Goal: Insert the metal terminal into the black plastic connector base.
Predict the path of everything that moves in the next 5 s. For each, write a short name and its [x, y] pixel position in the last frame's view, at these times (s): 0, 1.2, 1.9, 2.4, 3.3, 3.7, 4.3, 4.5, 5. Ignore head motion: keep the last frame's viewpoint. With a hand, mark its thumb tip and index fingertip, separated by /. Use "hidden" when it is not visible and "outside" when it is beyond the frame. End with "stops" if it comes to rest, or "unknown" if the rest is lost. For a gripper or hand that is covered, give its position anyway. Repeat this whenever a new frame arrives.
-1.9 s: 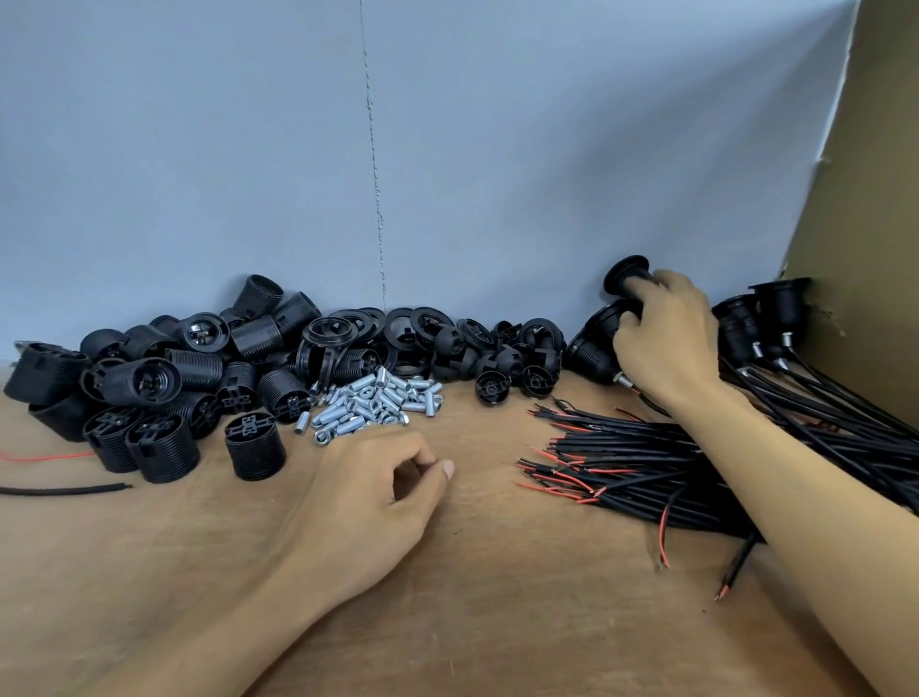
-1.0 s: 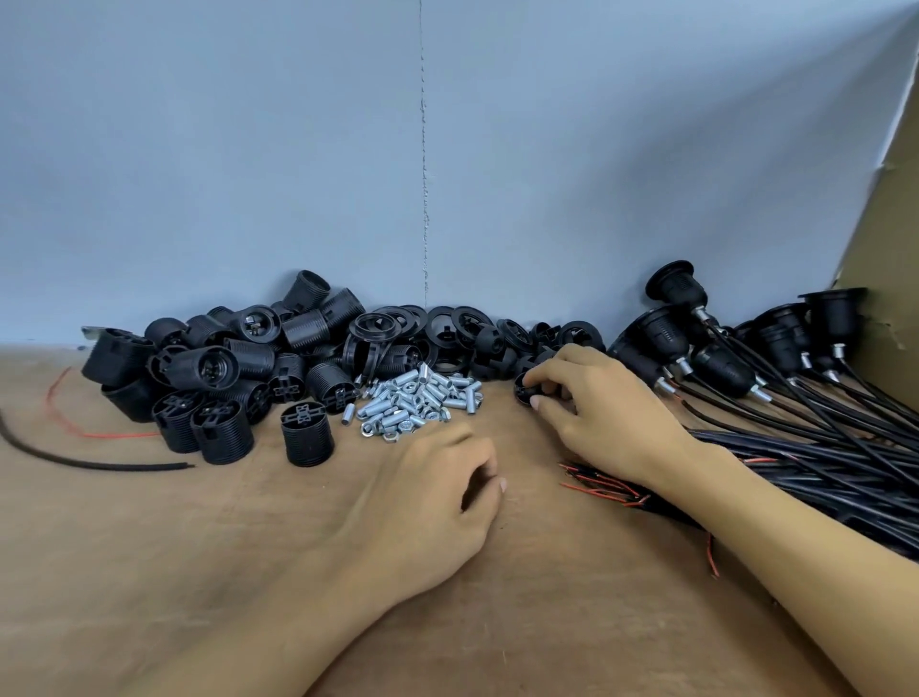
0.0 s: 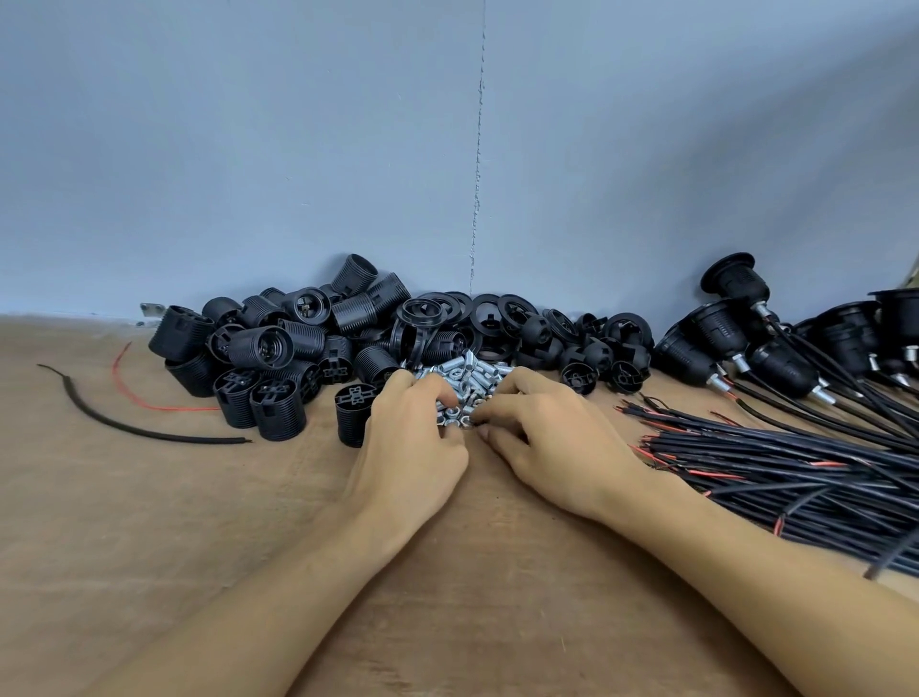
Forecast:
left hand: [445, 420]/[456, 398] [488, 389]/[495, 392] [488, 392]/[497, 383] [491, 396]/[499, 381] [493, 401]/[498, 381] [493, 389]/[504, 388] [505, 403]/[511, 392] [508, 406]/[507, 388] [503, 413]/[496, 382]
right hand: [481, 421]/[460, 402] [518, 413]/[513, 404] [517, 401]/[507, 393] [516, 399]/[505, 390] [511, 395]/[507, 397] [510, 397]/[510, 391] [518, 377]/[526, 429] [527, 367]/[524, 419] [515, 385]/[521, 427]

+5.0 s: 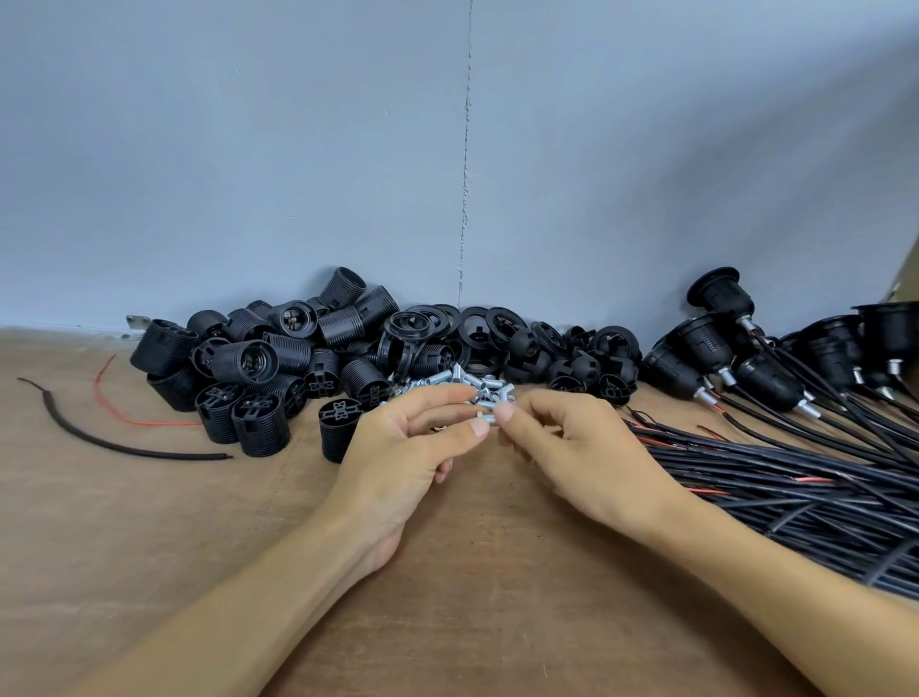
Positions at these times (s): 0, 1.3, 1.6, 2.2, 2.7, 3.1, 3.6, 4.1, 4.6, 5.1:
threaded metal tube: [490, 418] [493, 422] [496, 422] [492, 421] [491, 424] [488, 427] [496, 440] [485, 440] [495, 451] [489, 433]
small metal nut: hidden [485, 420] [485, 422] [483, 421] [484, 424] [485, 433] [488, 446] [480, 441] [490, 447] [485, 435]
black plastic socket cap: [567, 385] [567, 385] [567, 385] [567, 385] [567, 385] [567, 385] [567, 385] [567, 385] [571, 391] [542, 401]
left hand: [488, 429]/[481, 397] [489, 431]/[479, 395] [488, 433]/[477, 396] [489, 434]/[478, 397] [491, 435]/[479, 396] [488, 435]/[478, 406] [499, 462]/[493, 422] [487, 457]/[492, 421] [497, 457]/[498, 436] [488, 450]/[480, 428]
right hand: [499, 400]/[505, 443] [495, 397]/[495, 444] [496, 394]/[496, 446] [504, 382]/[501, 441] [499, 392]/[499, 441] [510, 394]/[507, 425] [501, 452]/[495, 433] [565, 404]/[560, 403] [575, 415]/[567, 369] [544, 394]/[543, 400]

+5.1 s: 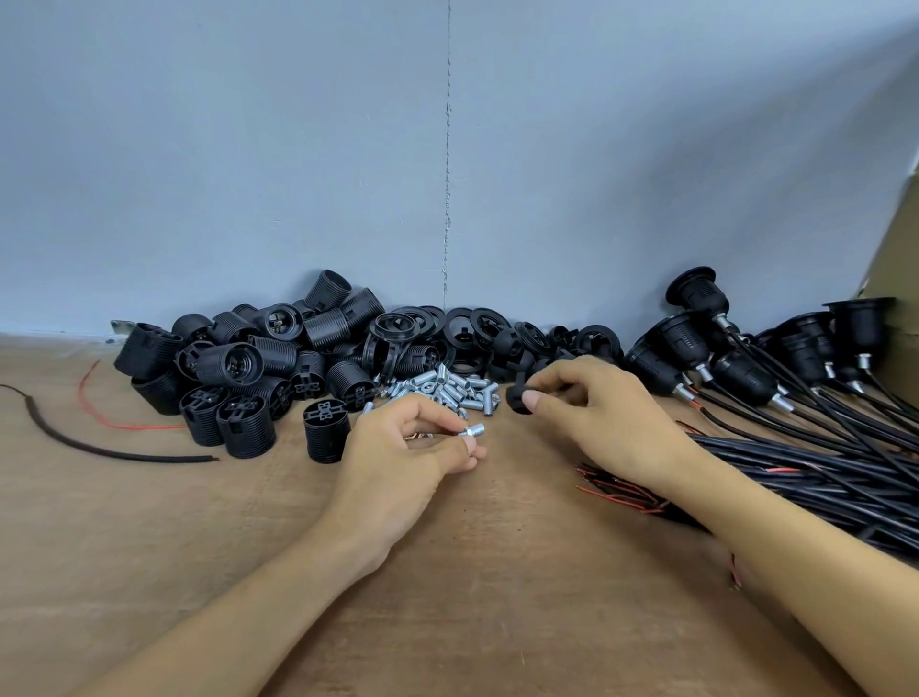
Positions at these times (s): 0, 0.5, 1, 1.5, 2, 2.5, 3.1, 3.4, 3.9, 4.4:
black plastic socket cap: [520, 398] [484, 404] [491, 411] [485, 414] [489, 420] [478, 407] [479, 410] [489, 417] [482, 415] [481, 421]
left hand: [471, 448]/[463, 427] [466, 440]/[476, 393] [462, 426]/[460, 415] [467, 424]/[460, 411] [466, 434]/[469, 416] [462, 424]/[463, 406] [466, 428]/[466, 410] [470, 431]/[473, 417] [466, 430]/[465, 415] [464, 432]/[465, 419]
right hand: [526, 392]/[525, 398] [500, 400]/[494, 403] [502, 410]/[488, 418] [492, 418]/[491, 402] [486, 419]/[478, 406] [489, 411]/[492, 452] [499, 379]/[491, 451] [500, 394]/[487, 429] [497, 404]/[472, 413] [494, 442]/[474, 395]

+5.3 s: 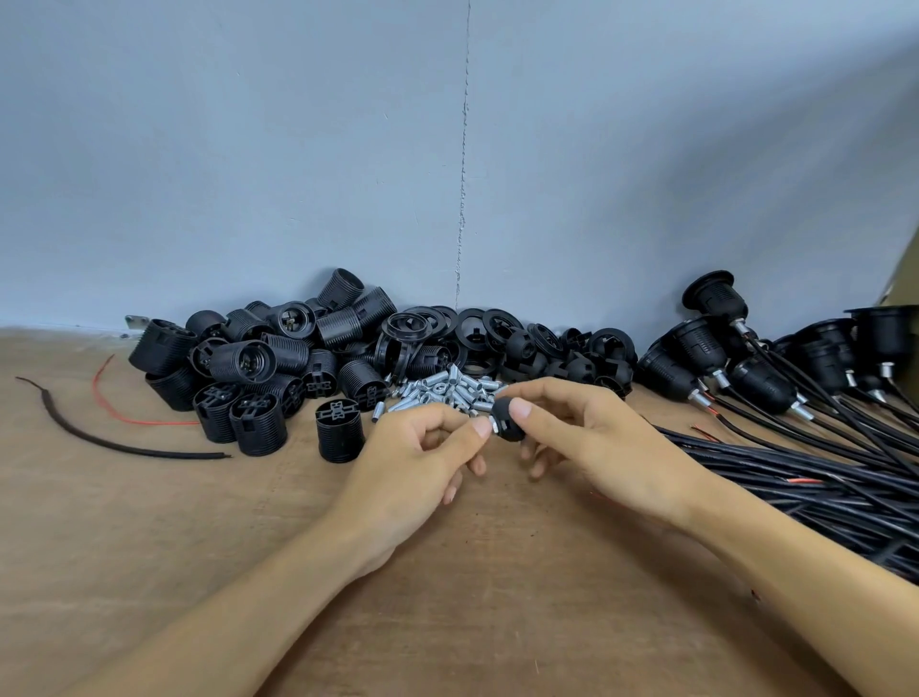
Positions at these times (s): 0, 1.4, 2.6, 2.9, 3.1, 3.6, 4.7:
threaded metal tube: [491, 424] [484, 436] [474, 451] [468, 460] [468, 463] hidden hidden
black plastic socket cap: [508, 418] [506, 446] [499, 453] [495, 463] [493, 460] [493, 443] [528, 435]
black cable with red and black leads: hidden hidden [574, 424] [571, 461] [578, 464] [623, 291] [577, 316]
left hand: [483, 418]/[487, 446] [490, 440]/[494, 429] [464, 458]/[491, 434] [475, 477]/[501, 453] [492, 488]/[505, 455] [510, 473]/[499, 426] [549, 450]/[541, 417]
right hand: [509, 405]/[492, 404] [621, 465]/[624, 462] [530, 393]/[536, 390] [531, 441]/[529, 423] [564, 474]/[567, 466] [609, 303]/[601, 315] [565, 322]/[554, 335]

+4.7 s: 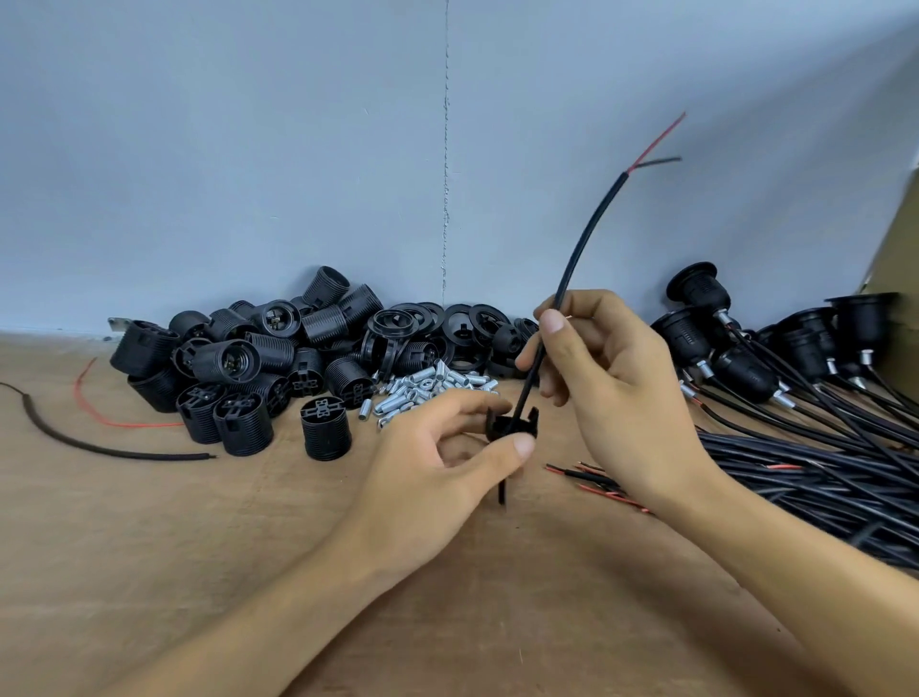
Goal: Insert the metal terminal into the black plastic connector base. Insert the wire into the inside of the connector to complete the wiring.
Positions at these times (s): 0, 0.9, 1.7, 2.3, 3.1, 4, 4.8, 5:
threaded metal tube: hidden [510, 402] [515, 440] hidden hidden hidden hidden hidden
small metal nut: hidden [503, 400] [509, 439] hidden hidden hidden hidden hidden
black plastic socket cap: [511, 428] [486, 389] [492, 433] [526, 423] [513, 445] [554, 416] [559, 409] [554, 415]
black cable with red and black leads: [557, 309] [531, 410] [556, 443] [633, 402] [620, 426] [659, 423] [657, 421] [650, 423]
black threaded socket body: [326, 428] [326, 428] [326, 428] [326, 428] [317, 415] [451, 437] stops
left hand: [531, 442]/[524, 410] [494, 399]/[476, 376] [500, 449]/[474, 422] [493, 446]/[485, 428] [389, 454]/[405, 380] [485, 453]/[461, 426] [470, 459]/[467, 421] [475, 460]/[475, 422]
right hand: [546, 315]/[536, 328] [533, 363]/[554, 421] [549, 385]/[561, 387] [496, 409]/[493, 418] [509, 425]/[483, 423] [522, 418]/[516, 420] [501, 404]/[501, 412] [495, 411]/[497, 419]

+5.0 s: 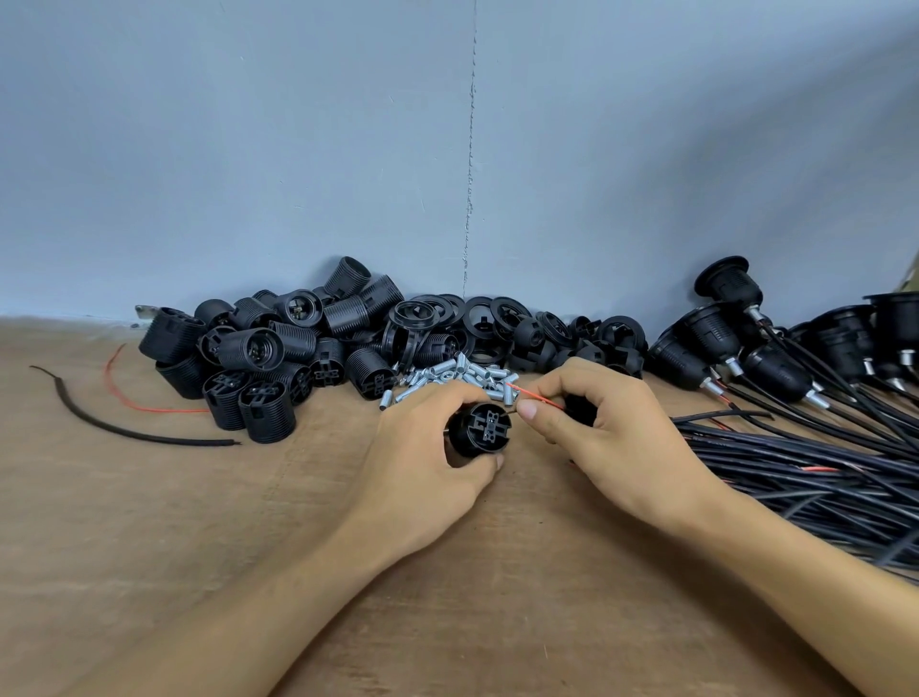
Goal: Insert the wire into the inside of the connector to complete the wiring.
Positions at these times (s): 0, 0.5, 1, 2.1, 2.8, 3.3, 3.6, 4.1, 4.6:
black plastic socket cap: [580, 410] [568, 429] [575, 429] [575, 432] [573, 436] [572, 428] [575, 421] [580, 431] [579, 432]
black cable with red and black leads: [682, 420] [665, 419] [672, 427] [665, 427] [661, 431] [661, 426] [679, 419] stops
black threaded socket body: [478, 430] [479, 437] [483, 445] [489, 447] [492, 452] [488, 442] [483, 428] stops
left hand: [497, 453]/[498, 415] [503, 461]/[508, 412] [514, 474]/[527, 416] [523, 473]/[517, 423] [528, 481]/[530, 422] [520, 467]/[522, 417] [505, 453]/[497, 396] [497, 458]/[509, 404] [504, 458]/[520, 396]
right hand: [520, 404]/[522, 412] [518, 419]/[511, 416] [521, 422]/[533, 438] [519, 419]/[539, 452] [520, 424]/[545, 468] [512, 416]/[530, 451] [527, 409]/[524, 416] [521, 414]/[539, 437] [520, 420]/[537, 443]

